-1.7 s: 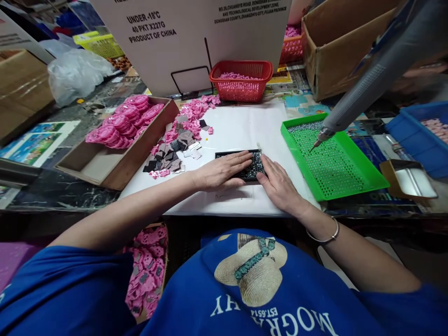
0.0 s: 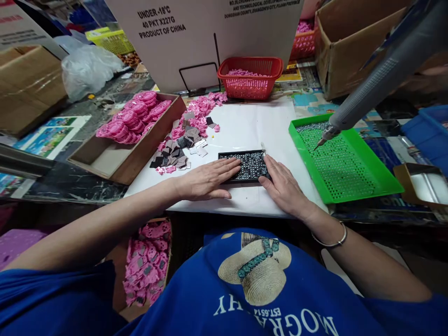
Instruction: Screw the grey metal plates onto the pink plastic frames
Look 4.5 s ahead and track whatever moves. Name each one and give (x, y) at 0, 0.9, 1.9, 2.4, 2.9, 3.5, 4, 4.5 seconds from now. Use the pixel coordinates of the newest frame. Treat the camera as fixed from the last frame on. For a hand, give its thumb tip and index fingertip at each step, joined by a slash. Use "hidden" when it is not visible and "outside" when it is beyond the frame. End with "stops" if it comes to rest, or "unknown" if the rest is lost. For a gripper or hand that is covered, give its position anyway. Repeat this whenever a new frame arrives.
left hand: (231, 200)/(244, 168) (243, 199)/(250, 164) (253, 187)/(258, 164) (260, 181)/(258, 163) (261, 175)/(263, 160) (253, 184)/(265, 173) (247, 191)/(264, 177) (250, 195)/(263, 168)

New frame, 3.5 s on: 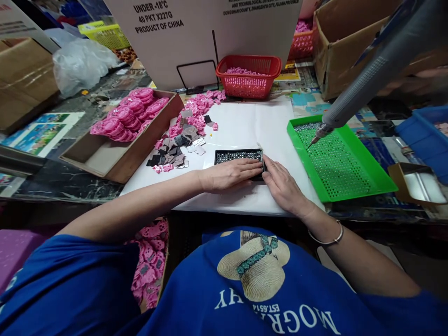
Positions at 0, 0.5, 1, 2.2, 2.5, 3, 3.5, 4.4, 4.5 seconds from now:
left hand: (251, 183)/(263, 172) (245, 190)/(262, 176) (249, 194)/(261, 167) (225, 200)/(242, 169) (237, 200)/(257, 174) (237, 196)/(256, 163) (229, 163)/(243, 151) (203, 133)/(226, 127) (204, 134)/(227, 128)
right hand: (262, 173)/(258, 154) (261, 174)/(258, 153) (261, 176)/(258, 155) (258, 178)/(256, 156) (258, 178)/(257, 155) (258, 178)/(257, 154) (255, 189)/(252, 171) (229, 188)/(228, 160) (223, 189)/(221, 161)

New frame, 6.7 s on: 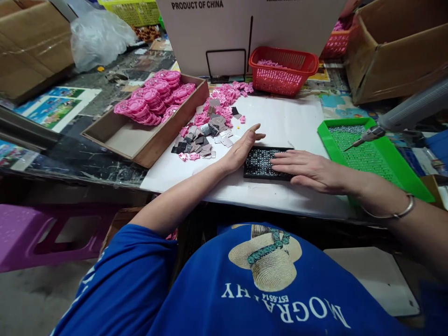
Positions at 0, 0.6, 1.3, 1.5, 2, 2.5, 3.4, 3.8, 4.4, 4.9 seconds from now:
left hand: (252, 129)/(262, 124) (254, 130)/(263, 126) (253, 130)/(264, 126) (254, 129)/(264, 126) (255, 131)/(265, 127) (255, 131)/(264, 128) (256, 132)/(265, 129) (258, 132)/(266, 130) stops
right hand: (289, 182)/(269, 171) (271, 181)/(257, 156) (288, 196)/(272, 168) (278, 199)/(263, 170) (272, 188)/(273, 158) (262, 179)/(262, 155) (276, 166)/(277, 151) (276, 174)/(282, 155) (280, 194)/(271, 173) (281, 191)/(262, 178)

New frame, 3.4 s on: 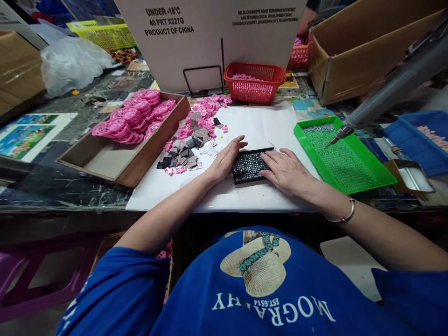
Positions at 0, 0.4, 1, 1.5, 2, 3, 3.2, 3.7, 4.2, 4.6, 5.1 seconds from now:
right hand: (260, 168)/(260, 154) (261, 176)/(265, 158) (266, 195)/(257, 176) (267, 191)/(248, 182) (255, 196)/(235, 185) (255, 193)/(235, 184) (275, 185)/(256, 181) (249, 164)/(247, 169) (260, 197)/(252, 168) (242, 204)/(237, 171) (256, 198)/(255, 165)

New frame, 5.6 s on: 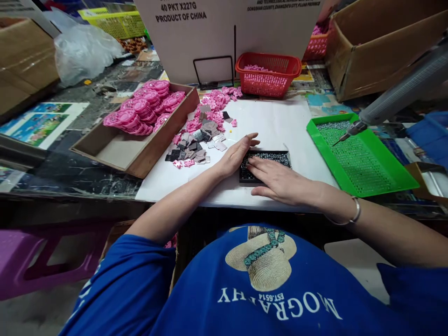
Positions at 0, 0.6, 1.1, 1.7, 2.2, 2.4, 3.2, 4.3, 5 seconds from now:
left hand: (248, 133)/(258, 134) (248, 134)/(259, 134) (234, 124)/(254, 129) (231, 121)/(253, 127) (242, 129)/(258, 136) (248, 133)/(261, 142) (289, 130)/(295, 141) (280, 121)/(297, 142) (291, 126)/(299, 146)
right hand: (248, 191)/(244, 167) (254, 197)/(242, 178) (255, 167)/(245, 161) (255, 181)/(245, 173) (275, 183)/(274, 180) (281, 181)/(281, 181) (300, 166)/(297, 171) (292, 154)/(294, 160) (288, 176)/(286, 180)

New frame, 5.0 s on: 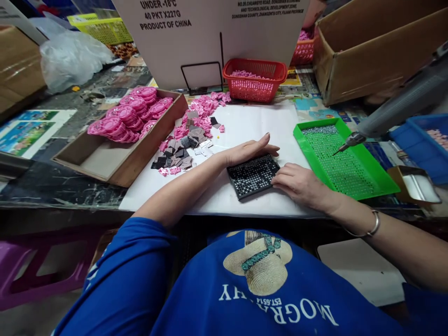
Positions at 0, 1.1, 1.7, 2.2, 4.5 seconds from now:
black screw-holder tray: (255, 176) (238, 187) (245, 179) (266, 160) (269, 148)
left hand: (272, 134)/(284, 153) (232, 211)/(230, 166) (233, 200)/(229, 153) (252, 177)/(252, 132) unknown
right hand: (273, 183)/(272, 187) (257, 158)/(256, 160) (257, 153)/(256, 155) (261, 151)/(251, 155) (244, 214)/(245, 220)

